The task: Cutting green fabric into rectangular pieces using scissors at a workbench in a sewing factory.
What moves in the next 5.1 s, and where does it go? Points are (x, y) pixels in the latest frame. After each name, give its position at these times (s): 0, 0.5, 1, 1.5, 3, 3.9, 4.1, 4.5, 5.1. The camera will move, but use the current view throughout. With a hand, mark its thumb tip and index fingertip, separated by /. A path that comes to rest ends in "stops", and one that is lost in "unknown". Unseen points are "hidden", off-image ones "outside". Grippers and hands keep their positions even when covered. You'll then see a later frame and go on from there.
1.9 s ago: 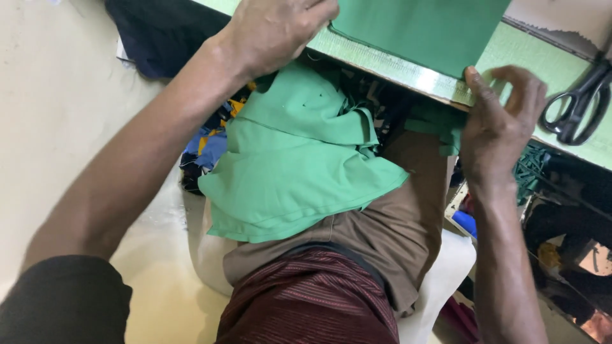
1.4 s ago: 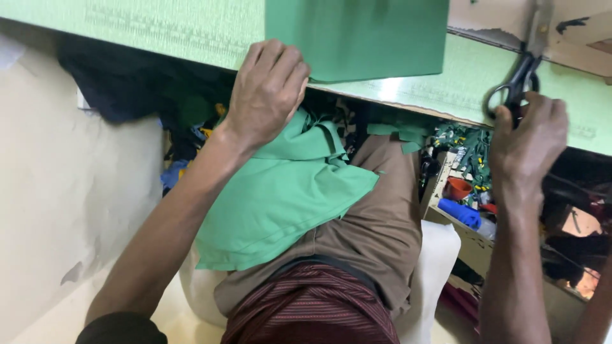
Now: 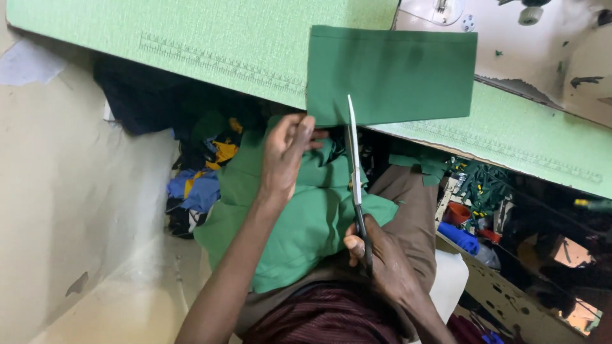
black-handled scissors: (357, 186) (351, 173) (351, 146) (348, 123) (419, 168) (381, 223) (368, 182) (366, 160) (367, 161)
folded green fabric piece: (392, 76) (389, 73) (387, 70) (391, 71) (330, 40) (319, 57) (324, 51) (322, 53) (320, 41)
left hand: (311, 120)/(314, 119) (337, 109)/(336, 120) (334, 111)/(331, 132) (335, 113)/(335, 132) (332, 57)/outside (308, 59)/(275, 9) (347, 66)/(324, 19) (355, 82)/(325, 32) (330, 38)/outside
right hand: (347, 234)/(347, 238) (339, 222)/(340, 227) (347, 193)/(340, 206) (343, 164)/(340, 185) (389, 206)/(390, 202) (414, 300)/(372, 275) (367, 231)/(356, 238) (355, 216)/(356, 212) (360, 207)/(358, 226)

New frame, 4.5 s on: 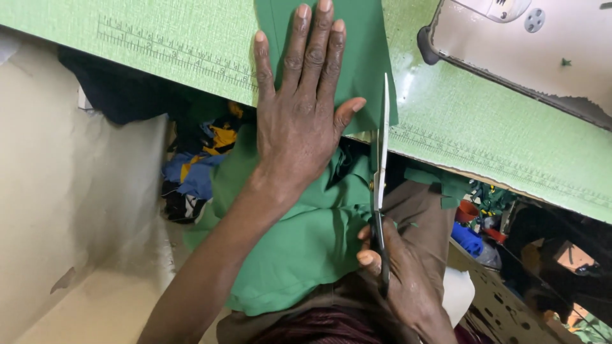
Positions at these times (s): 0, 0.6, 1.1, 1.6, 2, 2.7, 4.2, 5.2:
black-handled scissors: (380, 189) (381, 196) (374, 185) (369, 165) (367, 139) (432, 208) (422, 114) (585, 145)
folded green fabric piece: (335, 53) (333, 38) (327, 68) (322, 90) (318, 106) (321, 86) (333, 95) (336, 20)
left hand: (374, 92)/(340, 26) (347, 34)/outside (353, 30)/outside (350, 58)/outside (350, 78)/outside (335, 6)/outside (366, 17)/outside (293, 121)/(310, 87)
right hand: (361, 251)/(361, 237) (368, 246)/(363, 260) (355, 238)/(368, 258) (345, 214)/(351, 230) (342, 190)/(357, 204) (398, 224)/(383, 238) (409, 186)/(454, 174) unknown

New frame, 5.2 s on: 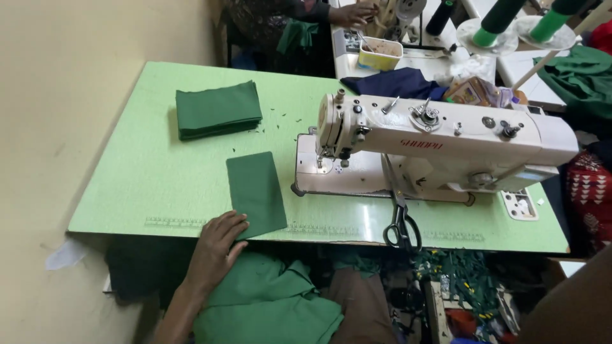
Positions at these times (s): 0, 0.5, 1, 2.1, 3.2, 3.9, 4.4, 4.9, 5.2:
folded green fabric piece: (256, 194) (252, 211) (236, 206) (215, 110) stops
long green fabric strip: hidden hidden hidden hidden hidden (333, 305) (342, 330) outside (323, 342)
left hand: (246, 245)/(248, 222) (246, 244)/(252, 236) (196, 224)/(191, 224) (163, 126)/(152, 124) unknown

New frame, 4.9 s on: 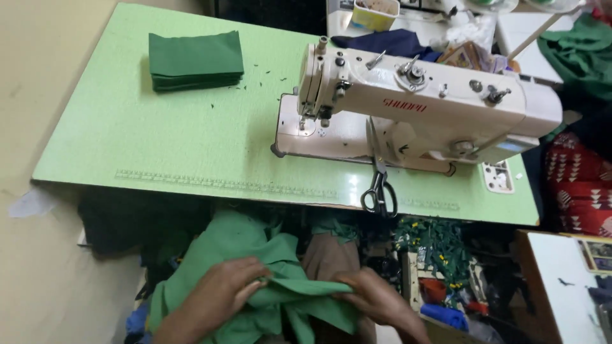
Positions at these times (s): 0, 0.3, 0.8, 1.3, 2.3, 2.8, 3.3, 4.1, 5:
long green fabric strip: (298, 294) (294, 282) (229, 188) (261, 201) (248, 173) (239, 154) (247, 146) (244, 151) (240, 150)
left hand: (264, 289)/(273, 278) (233, 256)/(242, 254) (206, 104)/(190, 95) (266, 132)/(259, 109) unknown
right hand: (332, 294)/(339, 299) (354, 295)/(353, 296) (327, 266)/(321, 261) (307, 304)/(304, 316) (290, 211)/(281, 182) (272, 206)/(267, 200) (271, 184)/(278, 174) (270, 185)/(278, 183) (271, 183)/(276, 168)

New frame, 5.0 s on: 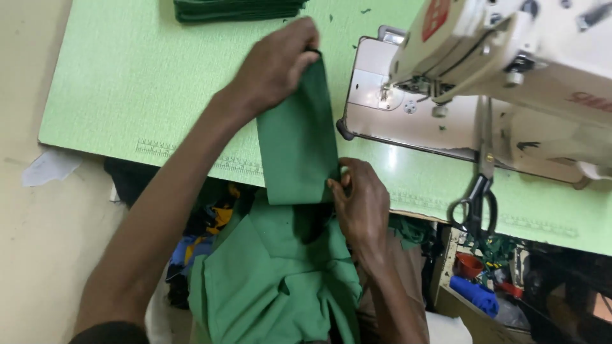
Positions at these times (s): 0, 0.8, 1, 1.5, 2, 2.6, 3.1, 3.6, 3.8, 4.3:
long green fabric strip: (298, 134) (324, 162) (331, 154) (321, 142) (324, 148) (343, 165) (345, 155) (345, 152) (350, 161) (364, 164)
left hand: (315, 58)/(314, 52) (262, 120)/(258, 107) (309, 137)/(307, 104) (285, 130)/(282, 90) (267, 146)/(267, 118) (285, 158)/(284, 145) unknown
right hand: (334, 180)/(343, 160) (394, 136)/(400, 129) (359, 155)/(371, 122) (389, 191)/(387, 163) (405, 183)/(389, 179) (424, 190)/(403, 185) (412, 188)/(404, 187) (406, 185)/(403, 186) (409, 184)/(404, 188) (461, 187)/(486, 176)

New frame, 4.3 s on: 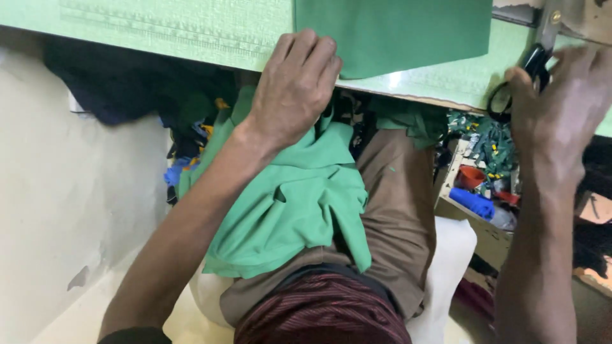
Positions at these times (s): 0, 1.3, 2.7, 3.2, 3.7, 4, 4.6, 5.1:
black-handled scissors: (540, 48) (360, 160) (354, 111) (348, 107) (433, 183) (380, 173) (362, 154) (360, 148)
long green fabric strip: (394, 31) (384, 19) (380, 19) (408, 27) (355, 48) outside (300, 0) (297, 4)
left hand: (333, 58)/(329, 67) (301, 107)/(301, 94) (332, 89)/(321, 115) (344, 151)/(321, 170) (336, 77)/(352, 17) outside (331, 30)/outside (332, 30)/outside
right hand: (508, 78)/(550, 57) (356, 219)/(355, 217) (353, 165)/(352, 178) (355, 161)/(360, 182) (416, 242)/(401, 247) (386, 213)/(373, 232) (351, 210)/(349, 210) (344, 201)/(352, 202)

